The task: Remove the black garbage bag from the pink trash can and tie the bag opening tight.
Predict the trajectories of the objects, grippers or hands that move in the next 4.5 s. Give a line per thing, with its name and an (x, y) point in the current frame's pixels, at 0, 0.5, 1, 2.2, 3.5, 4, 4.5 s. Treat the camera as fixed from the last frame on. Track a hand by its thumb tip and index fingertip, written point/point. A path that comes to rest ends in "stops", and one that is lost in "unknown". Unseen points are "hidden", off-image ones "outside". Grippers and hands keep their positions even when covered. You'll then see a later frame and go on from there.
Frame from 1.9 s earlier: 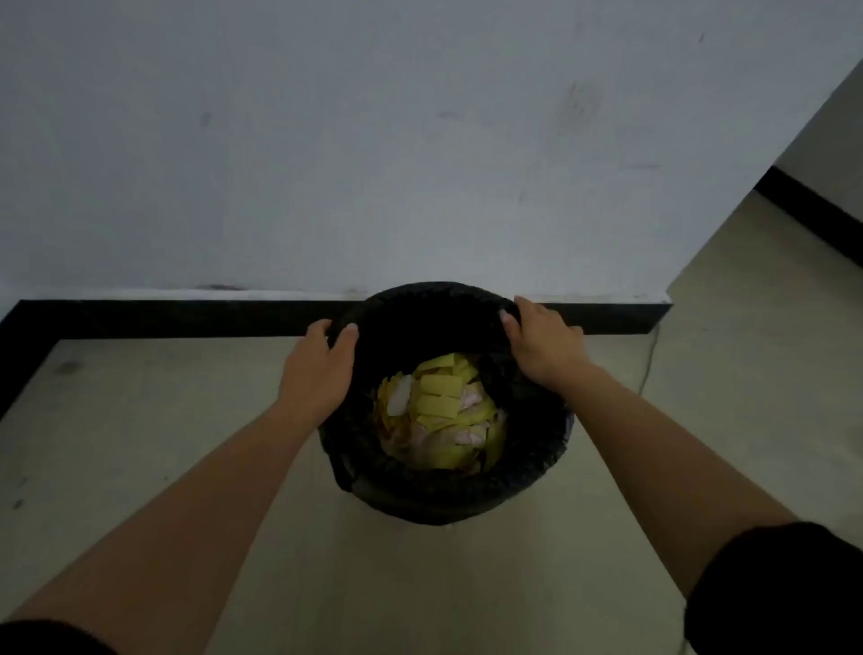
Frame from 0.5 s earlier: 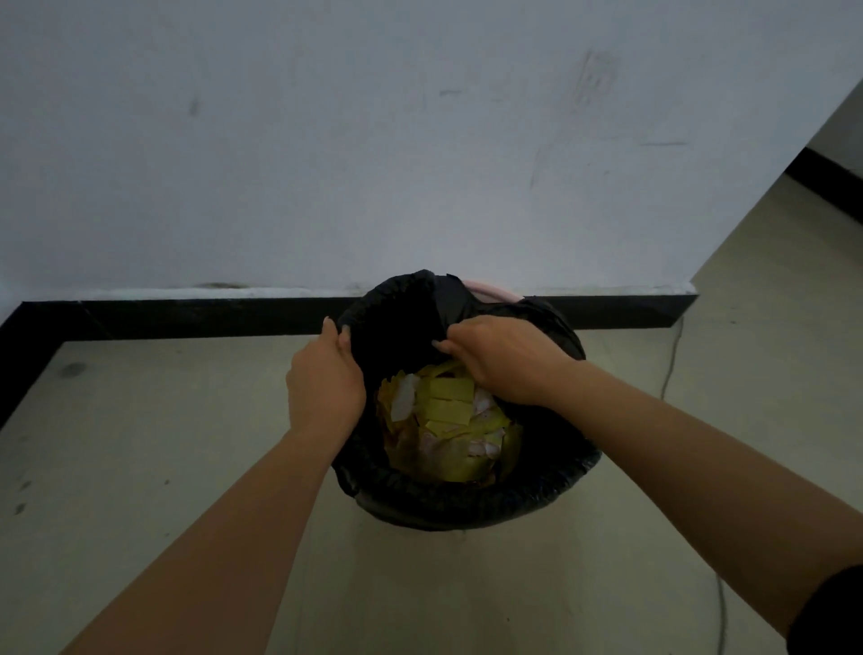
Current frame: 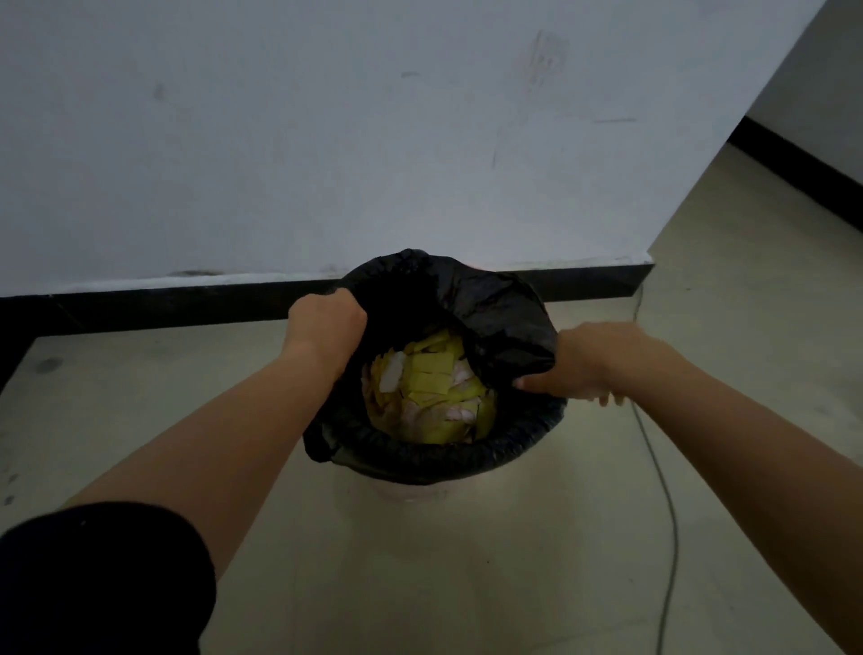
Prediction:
black garbage bag: (431, 370) (435, 372) (434, 379) (434, 363) (425, 352) (350, 170) outside
left hand: (327, 318)/(334, 311) (374, 318)/(362, 292) (394, 460)/(413, 428) (328, 311)/(312, 304) (319, 289)/(337, 314) outside/(172, 1) outside
right hand: (513, 378)/(562, 370) (478, 342)/(481, 381) (460, 462)/(449, 452) (527, 314)/(556, 286) (499, 281)/(510, 304) outside (51, 123)/(35, 166)

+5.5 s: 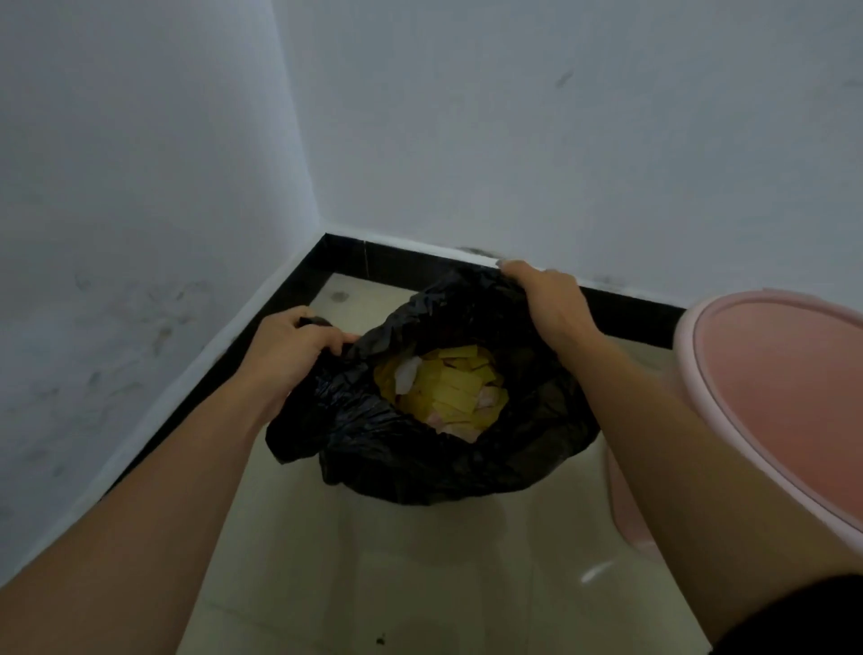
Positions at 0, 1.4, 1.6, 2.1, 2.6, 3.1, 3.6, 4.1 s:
black garbage bag: (438, 392) (429, 376) (433, 383) (452, 367) (431, 370) (433, 372) (456, 379) (455, 389)
left hand: (337, 355)/(340, 338) (495, 457)/(494, 407) (486, 418)/(472, 424) (425, 383)/(423, 395) (293, 317)/(277, 348) (303, 320)/(300, 299) (321, 168)/(343, 195) (445, 179)/(455, 170)
right hand: (494, 262)/(506, 282) (605, 266)/(586, 292) (578, 253)/(567, 278) (598, 292)/(601, 291) (559, 274)/(573, 276) (565, 289)/(570, 278) (617, 196)/(610, 179) (553, 213)/(562, 202)

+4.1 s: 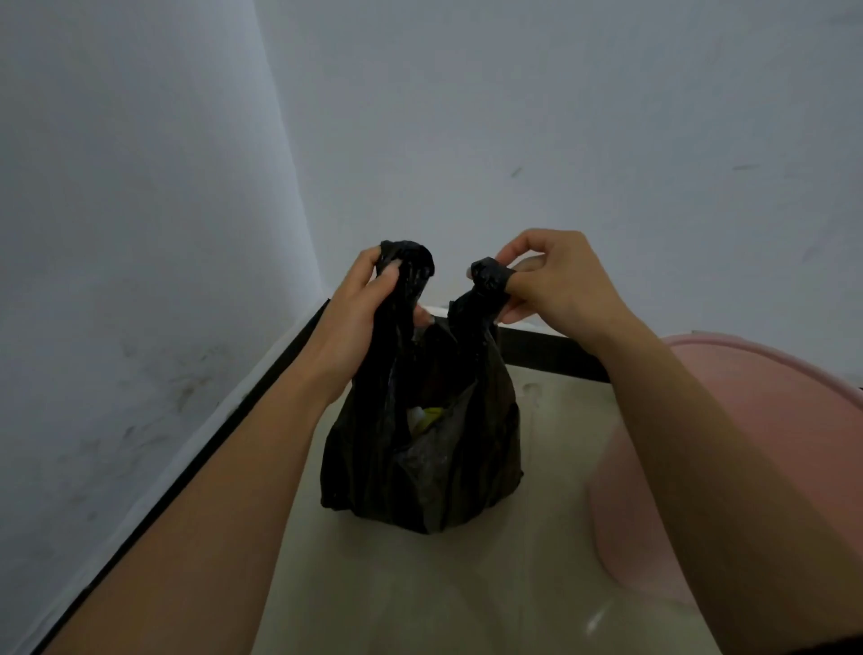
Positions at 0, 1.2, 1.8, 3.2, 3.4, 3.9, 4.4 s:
black garbage bag: (422, 419) (425, 439) (418, 448) (434, 456) (435, 458) (439, 457) (436, 472)
left hand: (406, 263)/(415, 255) (439, 311)/(454, 344) (422, 375)/(435, 317) (423, 352)/(433, 331) (427, 356)/(435, 333) (412, 365)/(432, 369) (361, 386)/(376, 400)
right hand: (491, 281)/(496, 274) (479, 276)/(487, 302) (439, 397)/(428, 366) (453, 330)/(436, 368) (439, 324)/(429, 336) (494, 343)/(495, 357) (524, 361)/(522, 373)

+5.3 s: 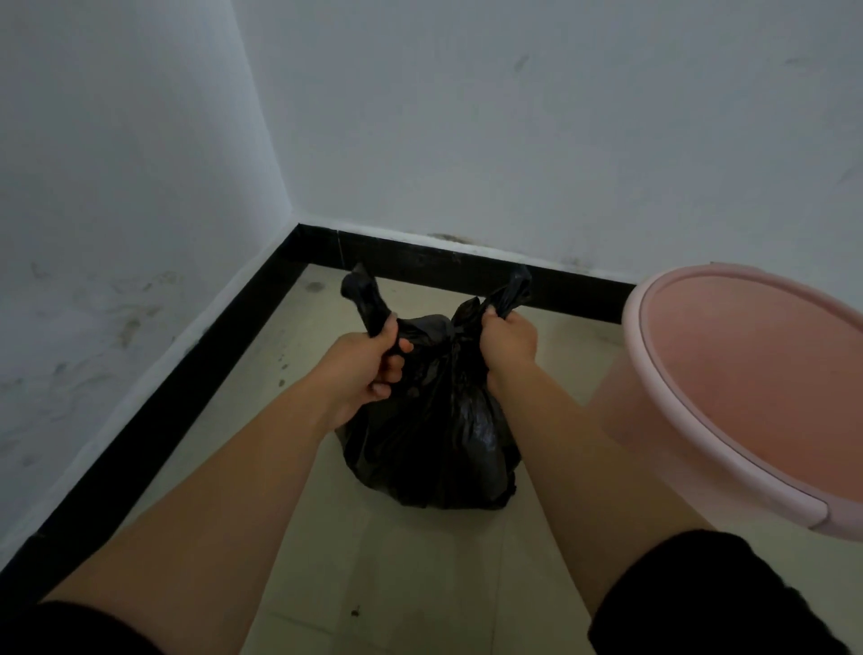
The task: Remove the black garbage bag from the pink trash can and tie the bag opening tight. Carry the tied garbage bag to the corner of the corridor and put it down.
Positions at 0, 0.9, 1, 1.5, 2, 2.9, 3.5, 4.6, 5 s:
black garbage bag: (431, 416) (430, 417) (431, 423) (436, 415) (442, 419) (428, 451) (358, 379) hidden hidden
left hand: (400, 317)/(408, 350) (356, 345)/(378, 362) (383, 377)/(386, 377) (412, 338)/(419, 341) (474, 373)/(451, 337) (431, 378)/(419, 367) (381, 333)/(346, 304) unknown
right hand: (490, 305)/(475, 314) (505, 323)/(494, 330) (479, 330)/(476, 337) (444, 306)/(438, 310) (404, 264)/(433, 293) (403, 234)/(419, 285) (220, 152)/(298, 220) unknown

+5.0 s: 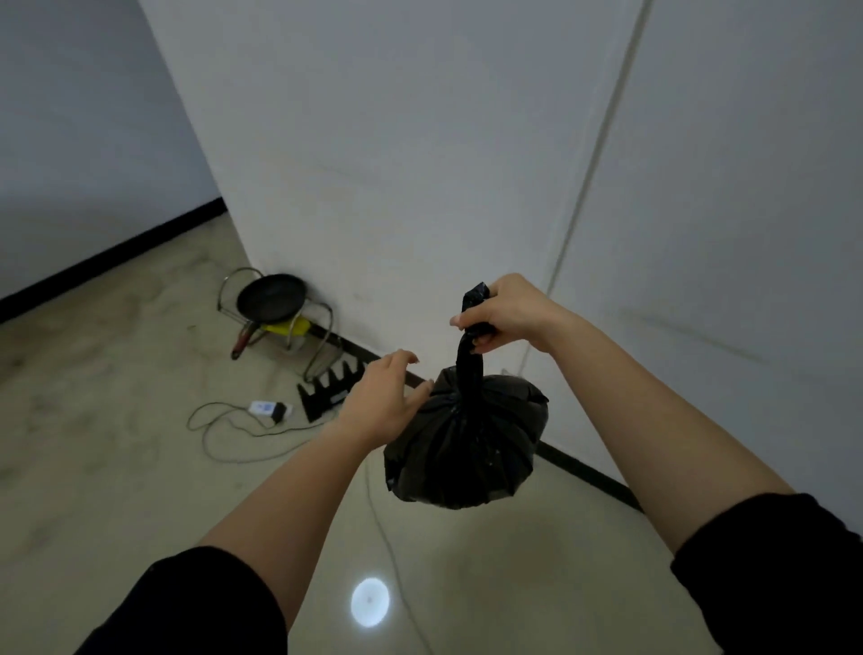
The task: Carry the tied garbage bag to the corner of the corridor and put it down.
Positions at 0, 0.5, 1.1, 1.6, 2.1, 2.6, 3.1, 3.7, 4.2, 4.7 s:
black garbage bag: (464, 434) (139, 338) outside outside outside (42, 85) (107, 89) (181, 140) (208, 167) (211, 162)
left hand: (431, 377)/(416, 356) (136, 304)/(132, 291) outside outside outside (51, 81)/(57, 79) (97, 74)/(102, 72) (168, 127)/(171, 122) (182, 143)/(184, 134) (184, 144)/(186, 134)
right hand: (455, 323)/(466, 324) (162, 252)/(177, 250) outside outside outside (63, 73)/(63, 68) (120, 79)/(129, 81) (188, 133)/(193, 136) (215, 155)/(220, 157) (224, 147)/(217, 143)

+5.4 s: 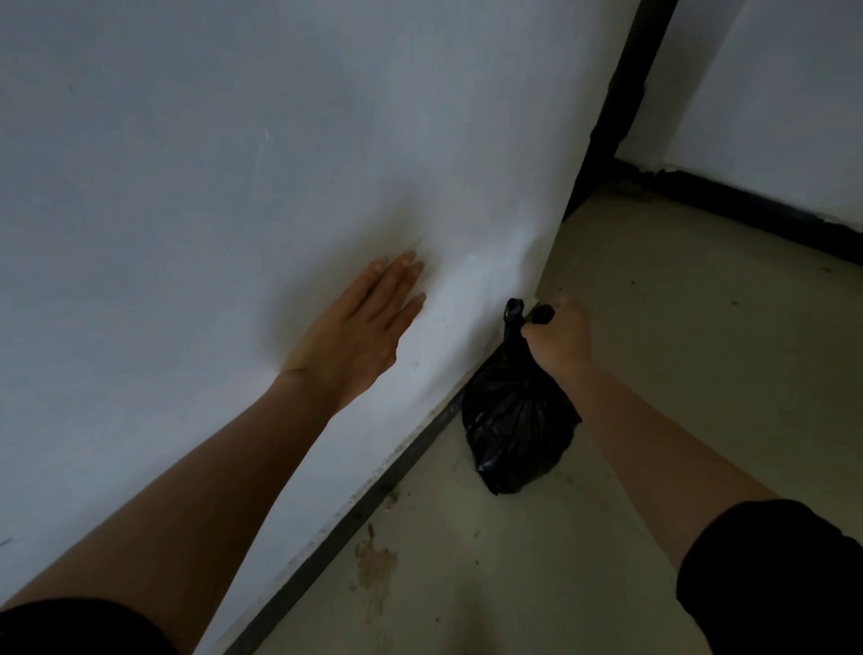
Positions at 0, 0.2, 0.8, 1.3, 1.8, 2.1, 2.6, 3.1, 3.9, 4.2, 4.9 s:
black garbage bag: (518, 412) (579, 360) (579, 360) (579, 360) hidden hidden hidden hidden hidden hidden hidden
right hand: (524, 322)/(544, 308) (504, 326)/(521, 317) unknown

